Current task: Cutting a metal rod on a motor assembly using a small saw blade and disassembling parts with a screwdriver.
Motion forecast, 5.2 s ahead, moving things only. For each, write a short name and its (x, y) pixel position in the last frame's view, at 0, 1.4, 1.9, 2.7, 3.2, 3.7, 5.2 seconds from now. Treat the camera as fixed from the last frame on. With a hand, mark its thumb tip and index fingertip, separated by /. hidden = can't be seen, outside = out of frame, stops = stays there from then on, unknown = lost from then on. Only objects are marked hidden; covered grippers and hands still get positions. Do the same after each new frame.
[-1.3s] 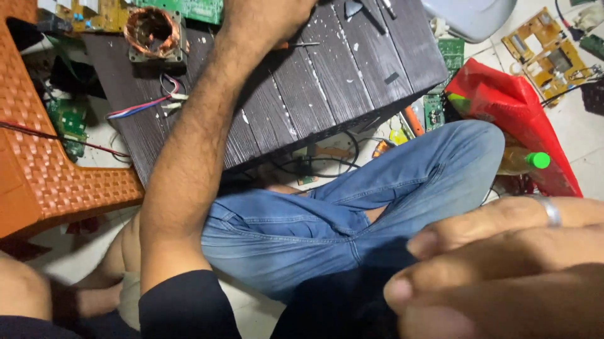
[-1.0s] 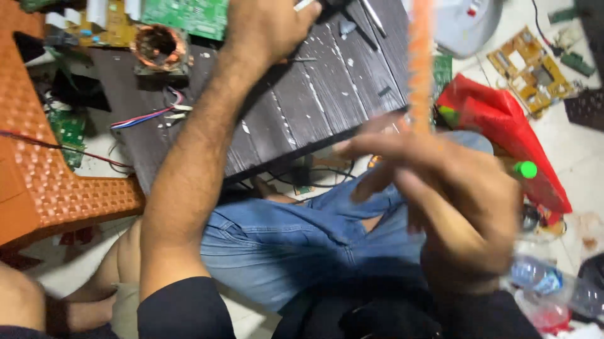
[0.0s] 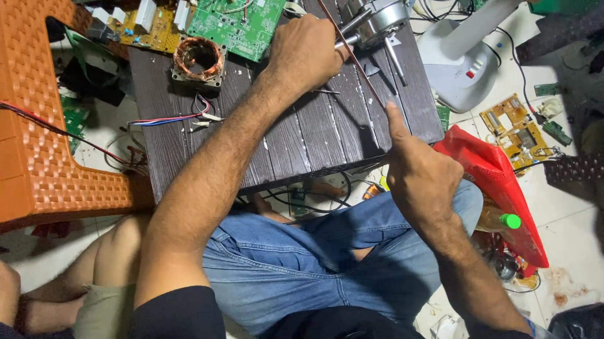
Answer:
orange hacksaw blade: (351, 54) (329, 21) (332, 19) (336, 33) (341, 40) (335, 30) (337, 10)
right hand: (399, 141)/(395, 104) (363, 94)/(353, 44) (364, 89)/(353, 39) (371, 116)/(358, 68) (374, 115)/(362, 70) (368, 108)/(357, 60) (362, 82)/(358, 26)

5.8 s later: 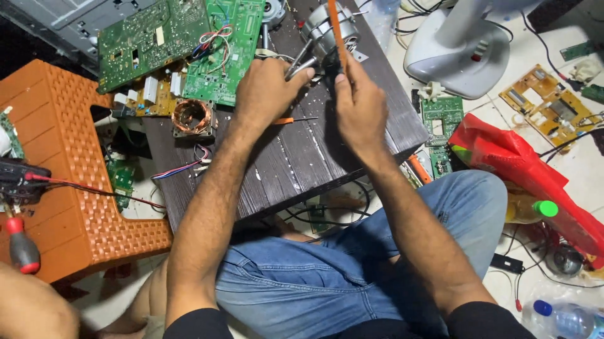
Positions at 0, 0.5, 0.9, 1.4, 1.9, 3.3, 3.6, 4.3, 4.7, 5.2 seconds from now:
orange hacksaw blade: (337, 33) (321, 32) (317, 33) (325, 29) (311, 36) (292, 62) (284, 52) (304, 70) (289, 51) (300, 59)
silver motor assembly with metal rods: (330, 30) (325, 34) (322, 35) (321, 35) (328, 34) (333, 45) (333, 44) (337, 46) (339, 44) (344, 45)
left hand: (305, 75)/(292, 88) (306, 66)/(293, 76) (301, 69)/(301, 69) (304, 86)/(296, 87) (302, 79)/(293, 82) (301, 79)/(290, 82) (296, 76)/(289, 81) (312, 76)/(294, 79) (302, 78)/(290, 80) (309, 78)/(297, 79)
right hand: (341, 77)/(343, 49) (335, 86)/(340, 54) (334, 86)/(337, 55) (334, 85)/(338, 52) (327, 88)/(329, 57) (313, 104)/(321, 87) (309, 90)/(315, 81) (326, 109)/(337, 103) (311, 85)/(317, 77) (325, 97)/(334, 90)

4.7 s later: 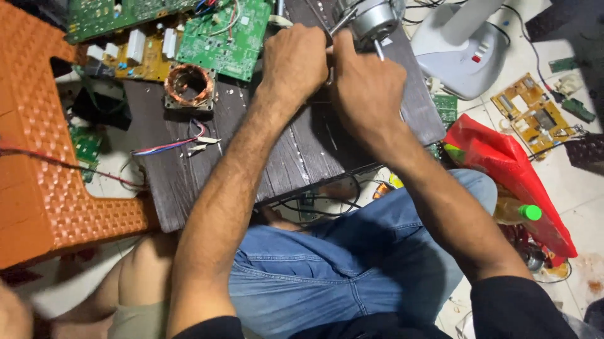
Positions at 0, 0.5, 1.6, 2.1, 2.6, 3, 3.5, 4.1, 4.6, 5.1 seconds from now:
orange hacksaw blade: (319, 19) (333, 31) (341, 54) (341, 52) (333, 36) (336, 46) (333, 53) (329, 31) stops
silver motor assembly with metal rods: (370, 19) (375, 21) (370, 38) (371, 36) (371, 23) (368, 26) (361, 34) (372, 28) (368, 30) (366, 22)
left hand: (322, 54)/(307, 55) (330, 55)/(316, 55) (336, 59)/(317, 60) (338, 59)/(319, 59) (331, 57)/(313, 56) (335, 60)/(318, 57) (329, 58)/(310, 56) (322, 58)/(313, 55) (329, 58)/(311, 56) (331, 57)/(311, 55)
right hand: (339, 63)/(347, 54) (354, 78)/(366, 72) (360, 94)/(369, 73) (363, 94)/(370, 85) (350, 82)/(359, 76) (356, 82)/(365, 82) (355, 87)/(363, 83) (347, 71)/(353, 60) (343, 68)/(349, 63) (349, 81)/(357, 80)

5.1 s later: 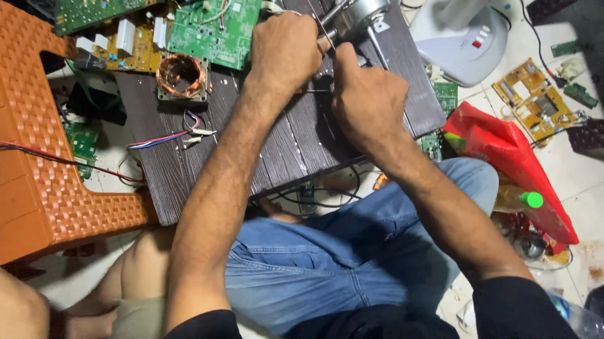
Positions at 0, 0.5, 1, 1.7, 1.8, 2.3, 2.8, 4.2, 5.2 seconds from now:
orange hacksaw blade: (321, 24) (323, 25) (326, 25) (325, 44) (316, 24) (314, 12) (322, 20) (318, 21) (324, 29)
silver motor assembly with metal rods: (361, 12) (367, 18) (369, 20) (356, 22) (361, 18) (367, 12) (368, 15) (367, 20) (370, 21)
left hand: (325, 48)/(306, 47) (324, 49)/(306, 47) (324, 50)/(309, 47) (324, 53)/(306, 50) (314, 49)/(304, 48) (312, 55)/(309, 52) (328, 55)/(309, 55) (311, 56)/(305, 54) (327, 54)/(309, 54)
right hand: (343, 71)/(350, 70) (336, 60)/(340, 53) (345, 67)/(352, 60) (341, 79)/(350, 70) (332, 58)/(341, 50) (332, 55)/(344, 50) (344, 67)/(352, 66) (333, 57)/(341, 54) (345, 77)/(353, 66)

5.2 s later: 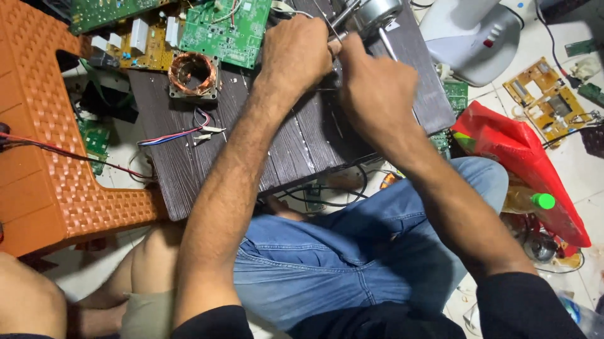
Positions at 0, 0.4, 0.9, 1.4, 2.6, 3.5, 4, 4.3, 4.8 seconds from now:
orange hacksaw blade: (327, 21) (329, 22) (331, 28) (331, 20) (345, 53) (503, 89) (440, 172) (416, 204) (388, 242)
silver motor assembly with metal rods: (374, 13) (373, 15) (375, 13) (374, 9) (365, 19) (362, 10) outside outside outside
left hand: (330, 48)/(312, 48) (332, 46)/(312, 46) (335, 46)/(314, 46) (333, 43)/(316, 43) (333, 46)/(313, 45) (325, 42)/(306, 44) (332, 40)/(312, 39) (337, 27)/(324, 19) (332, 5)/(332, 6)
right hand: (348, 70)/(356, 59) (346, 63)/(351, 55) (350, 65)/(359, 57) (352, 62)/(360, 57) (364, 104)/(375, 104) (486, 209)/(531, 148) unknown

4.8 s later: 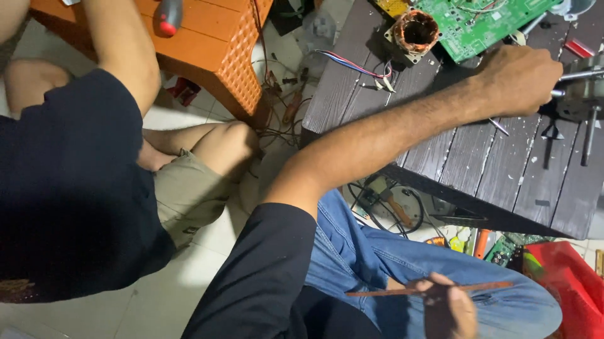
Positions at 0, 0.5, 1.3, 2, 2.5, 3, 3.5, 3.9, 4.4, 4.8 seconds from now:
orange hacksaw blade: (429, 290) (428, 269) outside (553, 138) (558, 113) (561, 106) (559, 106) (560, 125) (552, 121) (558, 129)
silver motor assembly with metal rods: (585, 89) (590, 93) (586, 116) (574, 123) (567, 124) (569, 124) (567, 127) (569, 126) (562, 121) (561, 129)
left hand: (535, 85)/(533, 85) (531, 87)/(530, 77) (523, 119)/(512, 101) (521, 118)/(506, 103) (521, 115)/(508, 102) (525, 112)/(502, 102) (525, 116)/(501, 104) (533, 113)/(517, 101) (525, 109)/(513, 96) (530, 112)/(519, 99)
right hand: (453, 293)/(434, 275) (374, 285)/(369, 271) (582, 285)/outside (527, 228)/(558, 191) (537, 179)/(567, 141) (534, 172)/(564, 137) (527, 171)/(568, 130) (536, 200)/(566, 158) (527, 199)/(559, 157) (536, 202)/(564, 162)

